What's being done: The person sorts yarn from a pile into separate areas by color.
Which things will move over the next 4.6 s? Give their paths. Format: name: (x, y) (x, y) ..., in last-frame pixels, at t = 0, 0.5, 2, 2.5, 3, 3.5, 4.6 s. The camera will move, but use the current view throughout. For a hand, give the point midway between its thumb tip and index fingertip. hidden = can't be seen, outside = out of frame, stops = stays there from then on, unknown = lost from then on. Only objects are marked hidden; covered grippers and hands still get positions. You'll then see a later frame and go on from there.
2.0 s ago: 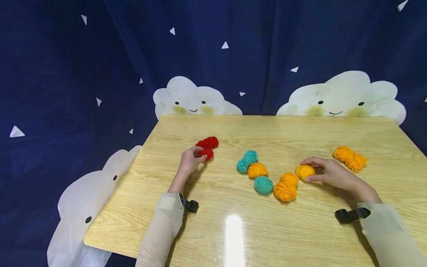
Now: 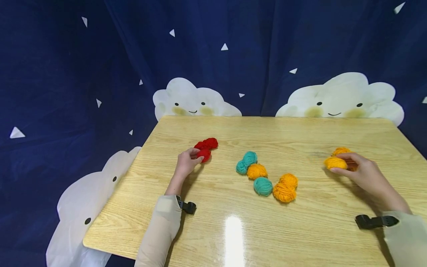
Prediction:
round yellow-orange yarn ball: (336, 164) (343, 164) (350, 167) stops
small red yarn ball: (204, 155) hidden (205, 155) (211, 159) stops
right hand: (336, 163) (343, 163) (349, 162) stops

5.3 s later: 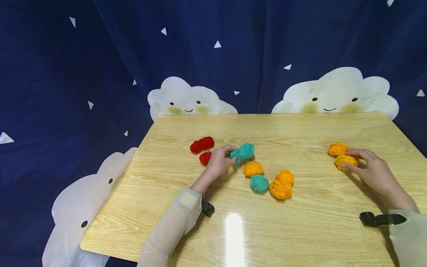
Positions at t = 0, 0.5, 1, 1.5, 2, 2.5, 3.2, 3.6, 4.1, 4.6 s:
teal yarn skein: (243, 153) (248, 150) (255, 146) (261, 142) (267, 140) (266, 141) stops
left hand: (239, 154) (245, 152) (251, 148) (258, 144) (264, 141) (263, 142) stops
right hand: (345, 158) (345, 158) (346, 158) (346, 159) (346, 159) (346, 159) (346, 159) (338, 157) (317, 163) (305, 168)

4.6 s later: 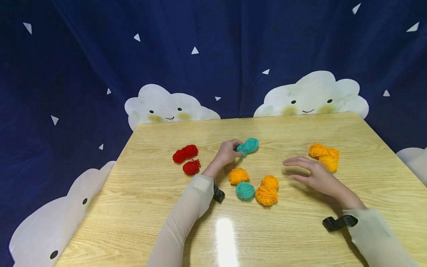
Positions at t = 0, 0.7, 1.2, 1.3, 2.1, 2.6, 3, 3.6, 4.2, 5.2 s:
orange yarn skein: (268, 191) (268, 191) (268, 192) (268, 192) (267, 180) (274, 178) (282, 178) (301, 176) (320, 176) (326, 172)
right hand: (289, 171) (275, 182) (271, 186) (272, 186) (274, 179) (282, 179) (289, 178) (308, 177) (329, 178) (336, 175)

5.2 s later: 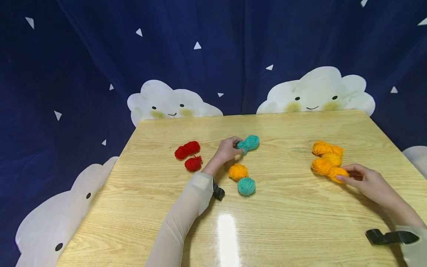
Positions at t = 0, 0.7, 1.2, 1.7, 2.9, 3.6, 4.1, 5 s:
round teal yarn ball: (246, 186) (246, 186) (246, 186) (246, 186) (247, 187) (246, 190) (248, 188) (243, 169)
left hand: (245, 145) (246, 143) (247, 141) (250, 152) (254, 187) (251, 191) (253, 189) (247, 168)

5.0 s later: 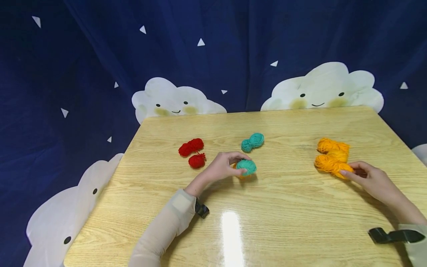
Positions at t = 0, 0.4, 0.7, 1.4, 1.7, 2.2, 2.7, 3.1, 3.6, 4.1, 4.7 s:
round teal yarn ball: (246, 167) (242, 156) (237, 151) (234, 141) (235, 140) (238, 142) stops
left hand: (251, 166) (245, 155) (241, 148) (237, 138) (238, 137) (241, 138) stops
right hand: (344, 169) (344, 169) (345, 170) (345, 169) (344, 170) (345, 170) (346, 168) (339, 163) (326, 172) (331, 169) (320, 169)

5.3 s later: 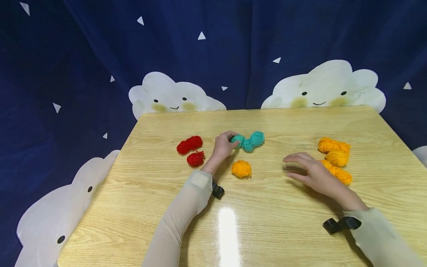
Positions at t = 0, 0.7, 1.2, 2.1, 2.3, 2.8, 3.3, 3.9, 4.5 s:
small orange yarn ball: (242, 169) (242, 169) (242, 169) (240, 170) (241, 170) (242, 171) (251, 169) (280, 162) (301, 155)
right hand: (288, 169) (259, 169) (250, 170) (242, 171) (242, 170) (244, 171) (254, 169) (284, 161) (305, 156)

